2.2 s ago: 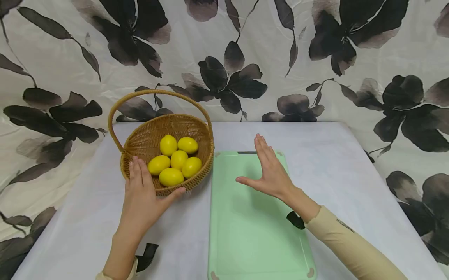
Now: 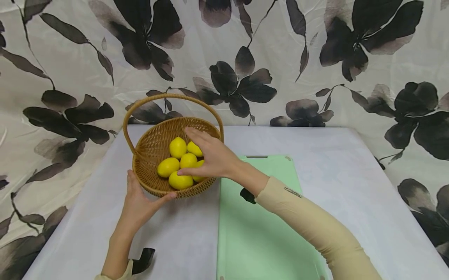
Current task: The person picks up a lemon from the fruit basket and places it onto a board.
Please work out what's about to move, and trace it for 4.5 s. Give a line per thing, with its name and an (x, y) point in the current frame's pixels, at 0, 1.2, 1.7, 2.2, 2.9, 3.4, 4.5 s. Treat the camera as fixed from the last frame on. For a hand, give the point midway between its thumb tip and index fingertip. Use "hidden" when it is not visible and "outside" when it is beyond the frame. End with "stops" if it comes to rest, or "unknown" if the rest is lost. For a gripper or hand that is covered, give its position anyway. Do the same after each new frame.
right hand: (178, 151) (152, 137) (148, 153) (163, 174) (169, 181) (167, 180) (161, 174)

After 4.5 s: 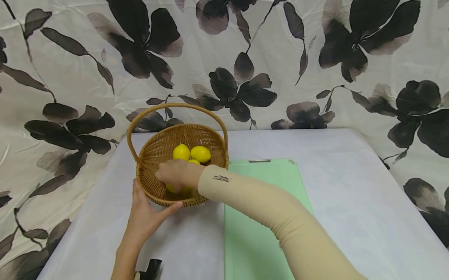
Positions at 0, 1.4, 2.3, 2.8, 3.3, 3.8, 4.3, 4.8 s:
yellow lemon: (176, 185) (188, 165) (214, 154) (231, 148) (242, 153) (248, 165) (248, 171) (247, 170)
right hand: (164, 183) (181, 169) (202, 154) (219, 148) (232, 154) (237, 165) stops

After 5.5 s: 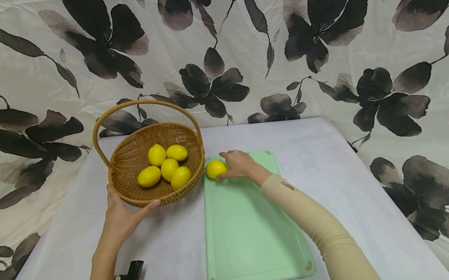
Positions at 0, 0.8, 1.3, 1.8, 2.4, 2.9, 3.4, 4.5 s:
right hand: (212, 166) (214, 158) (213, 154) (207, 151) (192, 152) (180, 150) (168, 148) (125, 141)

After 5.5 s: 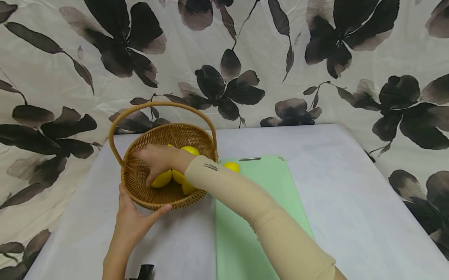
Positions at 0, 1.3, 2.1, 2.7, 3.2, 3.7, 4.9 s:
yellow lemon: (161, 178) (148, 178) (150, 170) (167, 164) (188, 159) (207, 154) (258, 163)
right hand: (134, 172) (143, 178) (147, 172) (162, 167) (179, 159) (199, 154) (249, 162)

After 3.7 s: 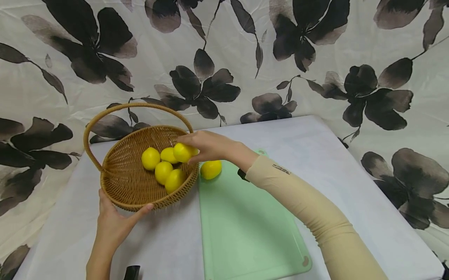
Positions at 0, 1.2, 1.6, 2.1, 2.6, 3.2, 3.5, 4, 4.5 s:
yellow lemon: (184, 152) (237, 157) (241, 162) (242, 166) (240, 167) (233, 171) stops
right hand: (177, 152) (229, 157) (232, 162) (234, 166) (230, 168) (226, 169) (222, 166) (214, 164) (204, 159)

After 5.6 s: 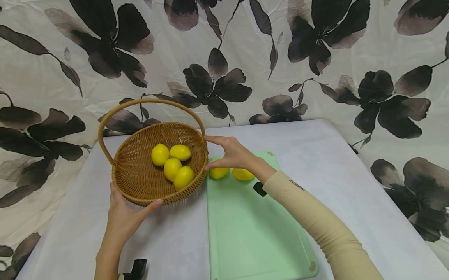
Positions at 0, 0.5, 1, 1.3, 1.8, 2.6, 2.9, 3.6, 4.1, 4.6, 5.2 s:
yellow lemon: (184, 178) (184, 178) (184, 178) (184, 178) (184, 178) (184, 178) (184, 178) (184, 178) (182, 181) (180, 180) (174, 175)
right hand: (199, 153) (189, 151) (176, 148) (164, 142) (147, 140) (132, 142) (138, 152) (167, 174) (170, 179) stops

